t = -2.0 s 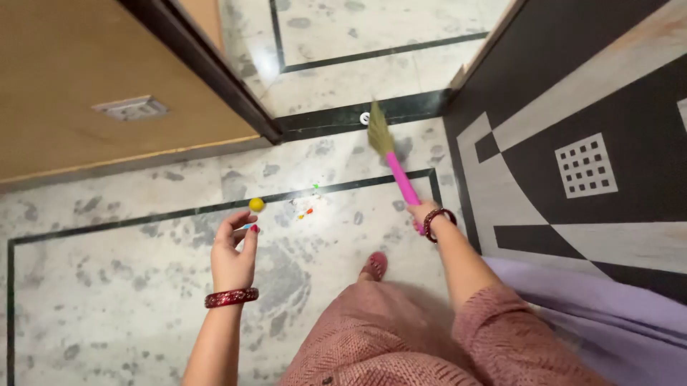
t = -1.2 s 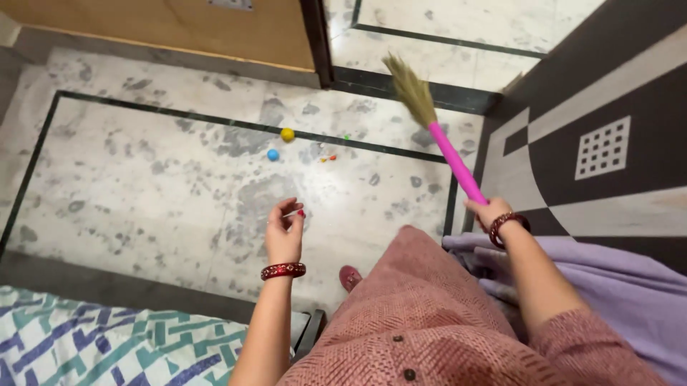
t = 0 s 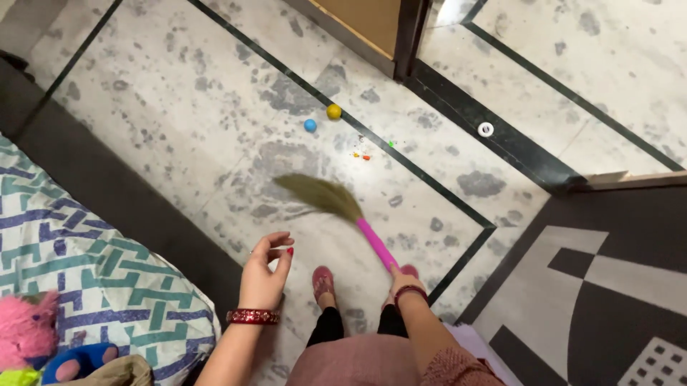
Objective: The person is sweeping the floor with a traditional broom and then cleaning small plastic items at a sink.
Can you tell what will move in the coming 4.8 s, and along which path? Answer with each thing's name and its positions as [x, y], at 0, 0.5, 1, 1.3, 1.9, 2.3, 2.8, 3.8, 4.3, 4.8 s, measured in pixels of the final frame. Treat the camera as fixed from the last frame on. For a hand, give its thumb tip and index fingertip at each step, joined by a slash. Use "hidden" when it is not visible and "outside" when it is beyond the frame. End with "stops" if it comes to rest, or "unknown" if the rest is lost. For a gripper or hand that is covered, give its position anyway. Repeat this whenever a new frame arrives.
grass broom with pink handle: [362, 223] [435, 189] [502, 142] [449, 164] [476, 188] [470, 162] [345, 236] [346, 140] [420, 156] [343, 190]
yellow plastic ball: [334, 112] [334, 112] [334, 112] [334, 112] [334, 112] [334, 112] [334, 112] [346, 106] [464, 88] [569, 80]
blue plastic ball: [310, 125] [310, 125] [310, 125] [310, 125] [310, 125] [310, 125] [310, 125] [339, 94] [440, 91] [512, 88]
small red-orange plastic piece: [366, 158] [404, 134] [510, 91] [561, 92] [578, 84] stops
small green plastic piece: [391, 144] [391, 144] [505, 98] [531, 95] [522, 97] stops
small yellow plastic piece: [356, 155] [389, 127] [486, 77] [569, 34] [557, 35] stops
left hand: [289, 252]/[286, 236] [330, 244]/[328, 227] [347, 244]/[344, 226] [363, 243]/[362, 226] [357, 254]/[354, 236] [360, 256]/[357, 237] [314, 274]/[308, 256] [331, 219]/[325, 201] [337, 222]/[332, 205] [296, 230]/[295, 211]
right hand: [396, 278]/[393, 263] [452, 253]/[456, 236] [493, 211]/[506, 197] [455, 264]/[464, 247] [485, 257]/[490, 239] [476, 259]/[487, 240] [400, 292]/[393, 274] [347, 207]/[356, 195] [399, 236]/[413, 225] [380, 277]/[379, 253]

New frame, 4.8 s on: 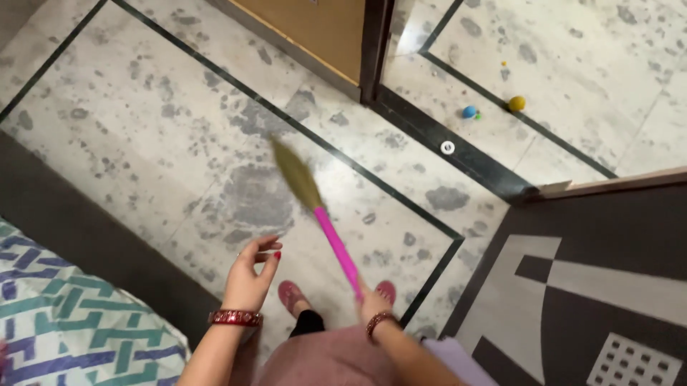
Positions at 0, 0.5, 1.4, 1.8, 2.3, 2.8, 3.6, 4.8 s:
grass broom with pink handle: [320, 212] [392, 200] [233, 216] [307, 130] [203, 183] [221, 93] [365, 150] [401, 228]
left hand: [276, 257]/[274, 238] [186, 263]/[185, 246] [152, 248]/[151, 233] [176, 209]/[175, 197] [167, 205]/[165, 193] [184, 225]/[178, 215] [185, 186]/[181, 174] [292, 224]/[291, 209]
right hand: [360, 297]/[358, 273] [397, 267]/[409, 251] [281, 234]/[281, 230] [327, 186]/[336, 173] [272, 201]/[262, 193] [261, 128]/[262, 117] [377, 198]/[383, 193] [446, 281]/[442, 267]

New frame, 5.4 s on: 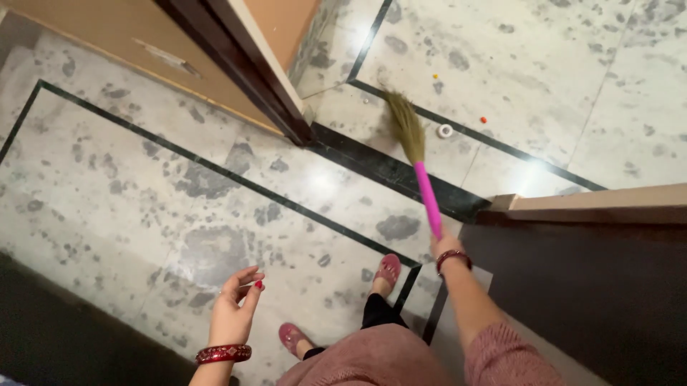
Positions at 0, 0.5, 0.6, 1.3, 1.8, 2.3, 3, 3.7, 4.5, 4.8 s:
grass broom with pink handle: [420, 166] [376, 165] [386, 149] [343, 110] [391, 39] [361, 67] [381, 48] outside outside outside
white plastic wheel: [444, 131] [466, 115] stops
left hand: [257, 285]/[256, 269] [276, 215]/[275, 198] [272, 199]/[271, 185] [287, 45]/[293, 36] outside [291, 12]/[297, 6] [290, 40]/[295, 35] outside outside outside
right hand: [432, 235]/[439, 222] [403, 217]/[407, 205] [406, 201]/[413, 194] [372, 161]/[375, 149] [386, 105]/[398, 98] [378, 116]/[384, 110] [402, 121]/[412, 107] [437, 31]/[446, 31] outside outside

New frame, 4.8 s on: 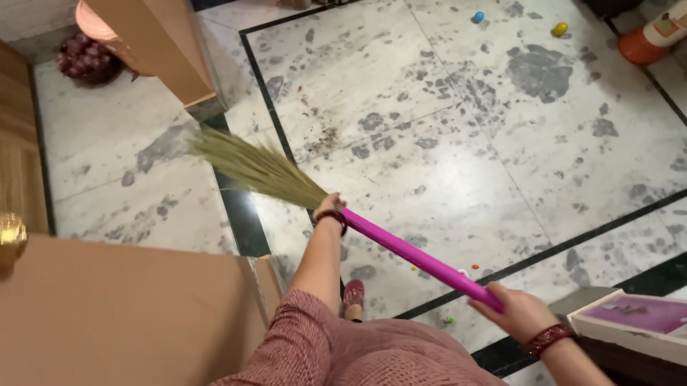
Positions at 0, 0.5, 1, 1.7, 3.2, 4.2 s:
grass broom with pink handle: [343, 214] [436, 246] [403, 231] [411, 240] outside [399, 284]
small green plastic piece: [449, 320] [449, 320] [449, 320] [449, 320] [449, 320] [387, 184]
left hand: [338, 192]/[336, 197] [248, 159]/[255, 161] [231, 159]/[243, 162] [249, 156]/[242, 162] [480, 308]/[489, 289] [419, 225]/[429, 210]
right hand: [473, 304]/[488, 302] [601, 346]/[610, 336] [528, 320]/[552, 323] [495, 315]/[520, 327] outside [390, 350]/[404, 358]

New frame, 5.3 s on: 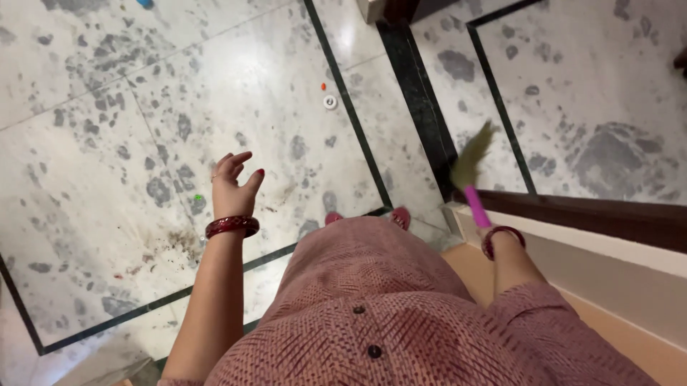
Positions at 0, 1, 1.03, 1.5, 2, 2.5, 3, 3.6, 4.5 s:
grass broom with pink handle: [470, 190] [423, 120] [438, 118] [509, 162] [440, 106] [365, 127] [342, 129] [398, 168] [582, 141]
white plastic wheel: [330, 102] [330, 102] [330, 102] [330, 102] [330, 102] [311, 128] [258, 210] [250, 223] [250, 223]
small red-orange plastic piece: [323, 87] [323, 87] [323, 87] [323, 87] [323, 87] [302, 117] [250, 202] [242, 210] [242, 210]
left hand: [262, 172]/[249, 153] [273, 168]/[265, 151] [275, 168]/[267, 150] [305, 149]/[297, 136] [343, 135]/[336, 125] [331, 160]/[322, 151] [312, 178]/[302, 168] [314, 182]/[306, 172] [423, 78]/[417, 66]
right hand: [485, 222]/[492, 242] [474, 204]/[487, 205] [477, 202]/[489, 206] [499, 185]/[496, 194] [463, 152]/[468, 157] [416, 155]/[419, 155] [421, 164]/[429, 162] [442, 207]/[446, 205] [553, 170]/[539, 184]

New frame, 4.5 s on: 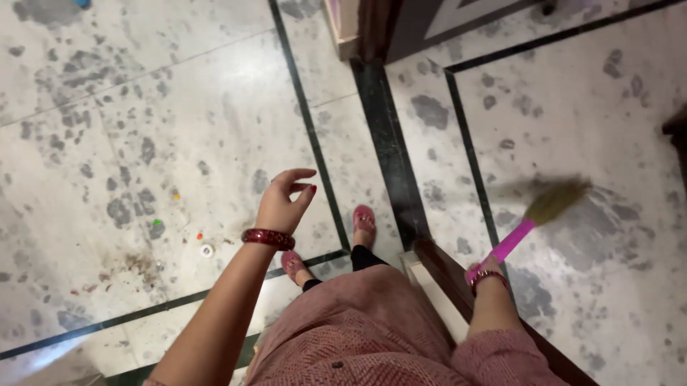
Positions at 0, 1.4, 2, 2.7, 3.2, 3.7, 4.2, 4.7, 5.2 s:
grass broom with pink handle: [528, 224] [370, 162] [366, 141] [285, 90] [241, 122] [130, 106] [135, 47] [33, 127] [28, 54]
left hand: [313, 188]/[312, 172] [335, 179]/[334, 165] [279, 190]/[275, 177] [192, 211]/[186, 202] [135, 166]/[132, 160] [65, 153]/[63, 147] outside outside outside
right hand: [496, 250]/[482, 262] [396, 225]/[406, 226] [403, 197]/[415, 197] [342, 144]/[357, 146] [296, 149]/[310, 148] [211, 111]/[229, 106] [179, 60]/[198, 56] [93, 76]/[109, 72] [74, 43]/[96, 38]

